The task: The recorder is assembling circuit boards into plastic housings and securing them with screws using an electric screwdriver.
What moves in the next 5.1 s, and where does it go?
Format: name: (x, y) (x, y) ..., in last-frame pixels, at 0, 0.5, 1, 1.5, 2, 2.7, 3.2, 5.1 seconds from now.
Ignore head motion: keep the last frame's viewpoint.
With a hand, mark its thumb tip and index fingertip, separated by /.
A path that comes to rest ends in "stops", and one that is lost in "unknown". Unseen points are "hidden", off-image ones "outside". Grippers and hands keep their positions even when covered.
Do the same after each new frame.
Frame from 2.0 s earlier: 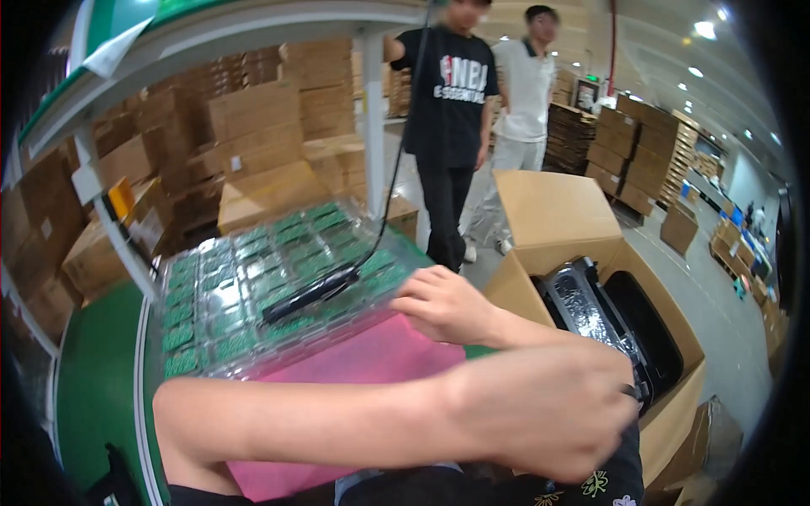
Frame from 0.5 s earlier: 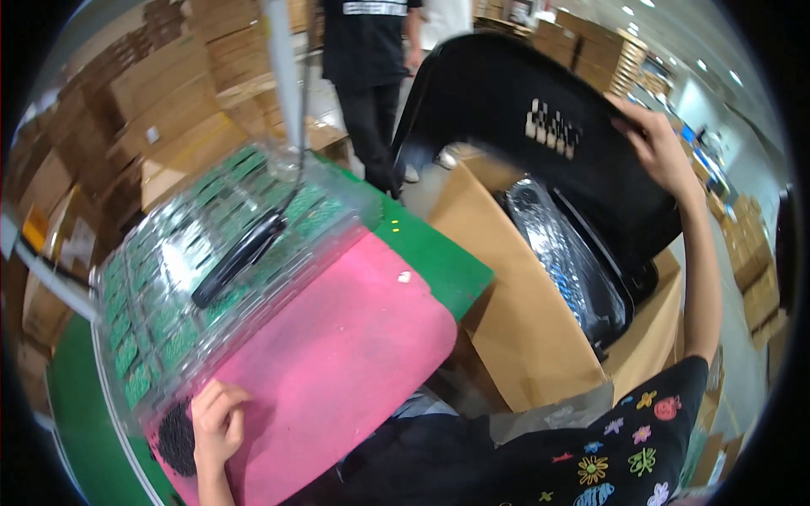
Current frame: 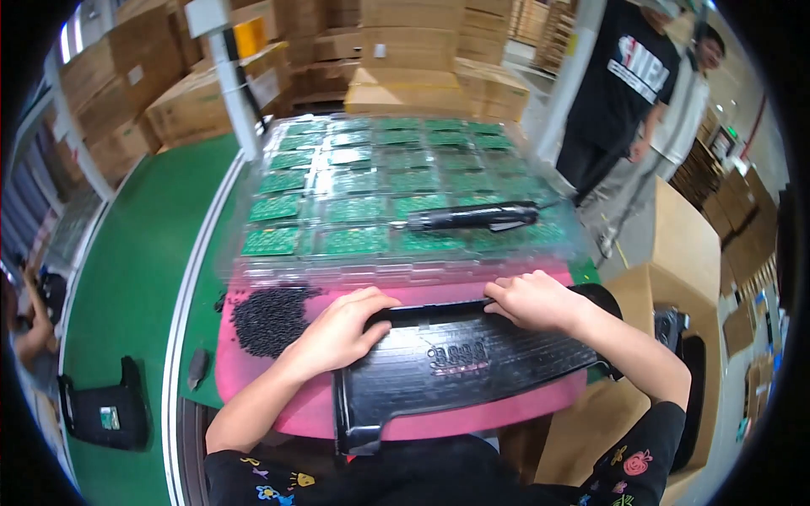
black plastic housing: (466, 354) (451, 360) (441, 361) (456, 374) stops
green circuit board: hidden hidden (311, 127) (457, 258) (452, 349) (450, 345) (448, 352) (448, 352)
black electric screwdriver: (471, 218) (471, 218) (471, 218) (471, 218) (471, 218) (471, 218) (471, 218) (606, 306)
left hand: (388, 328)/(396, 304) (365, 317)/(371, 305) (364, 314)/(372, 304) (422, 321)/(413, 246) (415, 376)/(419, 331) (413, 376)/(419, 331) (299, 320)/(296, 305) (402, 344)/(405, 333)
right hand: (491, 313)/(500, 299) (351, 172)/(340, 147) (327, 160)/(320, 115) (463, 286)/(470, 187) (485, 366)/(483, 324) (483, 366)/(480, 323) (473, 274)/(476, 236) (613, 335)/(560, 278)

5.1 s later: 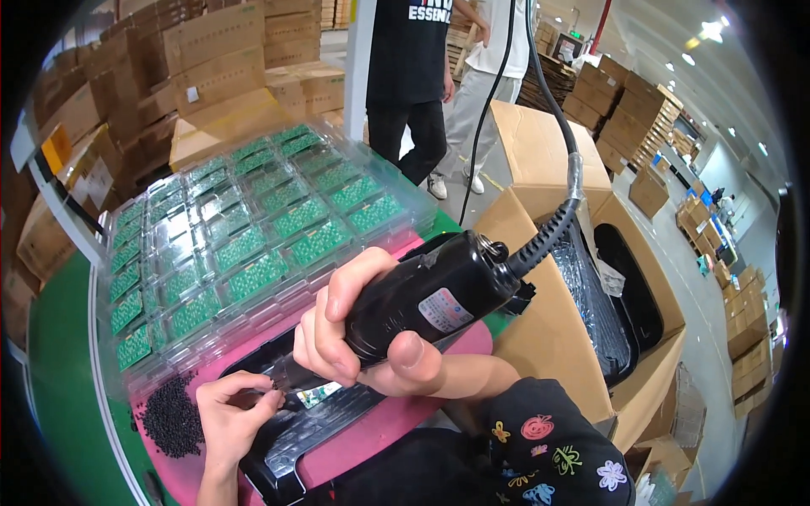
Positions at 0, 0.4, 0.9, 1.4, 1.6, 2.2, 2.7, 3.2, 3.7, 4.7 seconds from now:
black electric screwdriver: (399, 310) (393, 332) (389, 288) (383, 270) (361, 270) (335, 281) (366, 303) (345, 329) (317, 326) (301, 316)
left hand: (277, 395)/(273, 384) (282, 396)/(280, 383) (278, 384)/(281, 377) (310, 407)/(293, 396) (307, 416)/(299, 398) (300, 401)/(294, 396) (295, 394)/(284, 386) (289, 393)/(299, 390) (254, 368)/(246, 367) (279, 386)/(278, 383)
right hand: (426, 343)/(330, 296) (429, 387)/(329, 332) (426, 287)/(344, 269) (356, 273)/(336, 265) (315, 297)/(315, 277) (299, 328)/(300, 302) (405, 315)/(310, 301) (386, 306)/(300, 296) (308, 329)/(265, 314) (264, 339)/(253, 318)

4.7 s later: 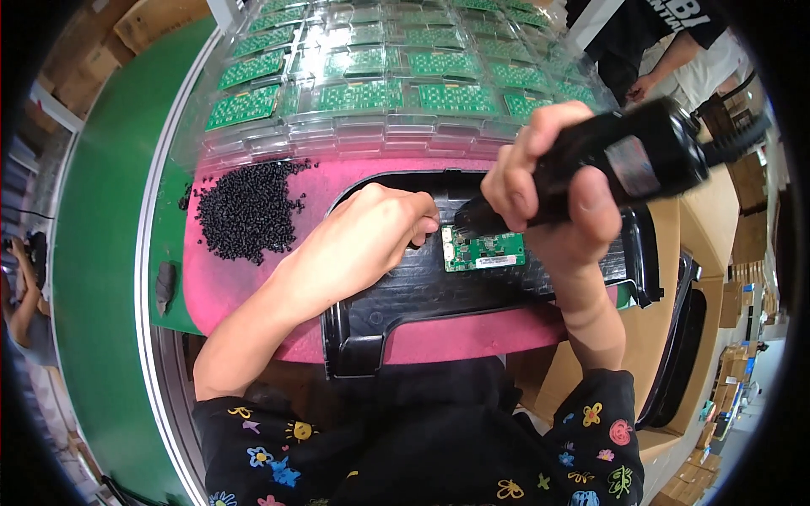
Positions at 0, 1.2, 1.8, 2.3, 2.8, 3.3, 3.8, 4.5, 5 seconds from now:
black plastic housing: (475, 268) (475, 268) (475, 268) (475, 268) (475, 268) (452, 264) (502, 246) (566, 266) (54, 145)
black plastic housing: (671, 329) (671, 329) (671, 329) (671, 329) (671, 329) (671, 329) (671, 329) (671, 329) (640, 328)
green circuit board: (483, 249) (483, 249) (483, 249) (483, 249) (483, 249) (483, 249) (483, 249) (464, 300) hidden
black electric screwdriver: (582, 171) (643, 221) (652, 216) (684, 235) (655, 237) (610, 226) (549, 174) (576, 77) (576, 77)
left hand: (424, 227)/(421, 222) (434, 225)/(445, 214) (435, 253)/(444, 231) (441, 258)/(454, 231) (465, 265)/(473, 216) (419, 216)/(435, 184) (392, 197)/(400, 170) (269, 297)/(281, 257) (72, 282)/(74, 273)
right hand: (605, 170)/(528, 132) (693, 232)/(632, 190) (678, 239)/(617, 199) (689, 270)/(640, 197) (763, 299)/(696, 195) (618, 260)/(550, 194) (538, 174)/(495, 152) (751, 231)/(767, 226) (662, 289)/(682, 281)

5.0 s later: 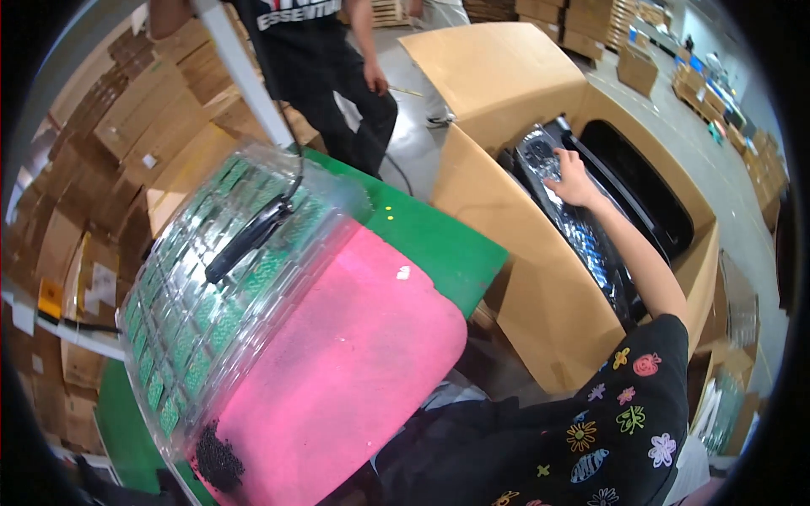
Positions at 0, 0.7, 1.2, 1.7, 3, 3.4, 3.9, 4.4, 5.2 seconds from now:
black plastic housing: (114, 488) outside stops
black plastic housing: (576, 221) (579, 205) (424, 289) (360, 367) (354, 384) stops
green circuit board: hidden hidden hidden hidden (262, 348) (323, 380) (342, 392) (343, 382) (328, 380)
black electric screwdriver: (248, 240) (248, 240) (248, 240) (248, 240) (248, 240) (248, 240) (248, 240) (248, 240) (249, 222)
left hand: outside outside (229, 441)/(182, 428) (268, 400)/(258, 395) (267, 430)/(224, 388) (306, 440)/(272, 410) (323, 443)/(291, 418) (323, 438)/(291, 420) (225, 442)/(223, 434)
right hand: (547, 182)/(556, 150) (573, 177)/(590, 174) (454, 329)/(445, 331) (186, 319)/(171, 308) (259, 400)/(211, 321) (342, 386)/(299, 352) (364, 386)/(325, 362) (367, 377)/(322, 354) (216, 235)/(241, 225)

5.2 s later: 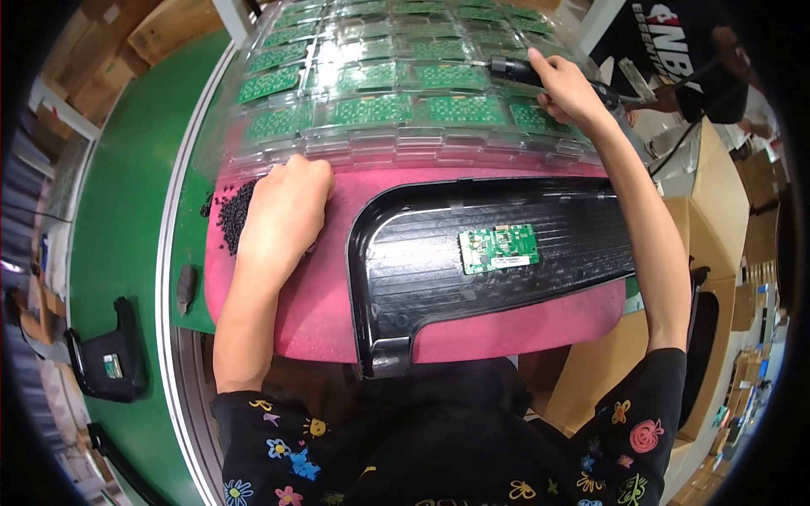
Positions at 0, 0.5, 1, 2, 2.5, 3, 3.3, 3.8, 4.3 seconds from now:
black electric screwdriver: (551, 80) (597, 149) (605, 203) (619, 167) (606, 151) (593, 141) (596, 164) (559, 175) (535, 147)
left hand: (307, 199)/(314, 191) (422, 202)/(432, 187) (459, 216)/(461, 209) (449, 210)/(457, 198) (461, 254)/(459, 242) (457, 241)/(459, 234) (449, 236)/(458, 228) (450, 231)/(451, 215) (435, 214)/(425, 209)
right hand: (528, 55)/(535, 72) (651, 86)/(598, 76) (731, 189)/(687, 150) (687, 141)/(632, 124) (634, 125)/(591, 127) (611, 122)/(572, 127) (659, 147)/(601, 131) (688, 194)/(625, 129) (593, 122)/(522, 119)

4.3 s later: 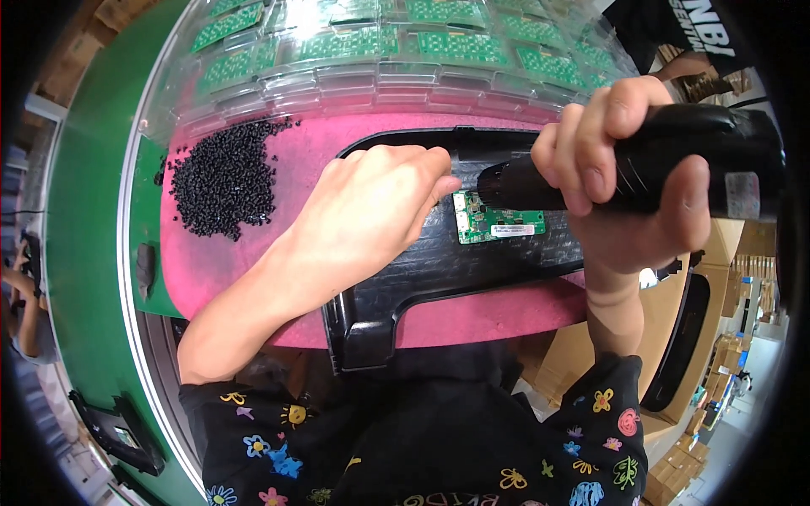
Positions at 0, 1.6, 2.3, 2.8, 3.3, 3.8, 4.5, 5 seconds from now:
black plastic housing: (481, 240) (481, 240) (481, 240) (481, 240) (481, 240) (481, 240) (511, 219) (510, 184)
green circuit board: (499, 219) (499, 219) (499, 219) (499, 219) (499, 219) (499, 219) (501, 225) (487, 181)
black electric screwdriver: (626, 167) (646, 224) (632, 219) (676, 299) (718, 269) (697, 235) (637, 97) hidden
left hand: (441, 186)/(429, 178) (468, 183)/(442, 183) (456, 201)/(446, 189) (471, 220)/(483, 202) (486, 245)/(481, 211) (458, 243)/(470, 203) (426, 170)/(436, 135) (405, 121)/(404, 96)
right hand: (723, 183)/(612, 110) (733, 258)/(629, 171) (652, 332)/(556, 195) unknown

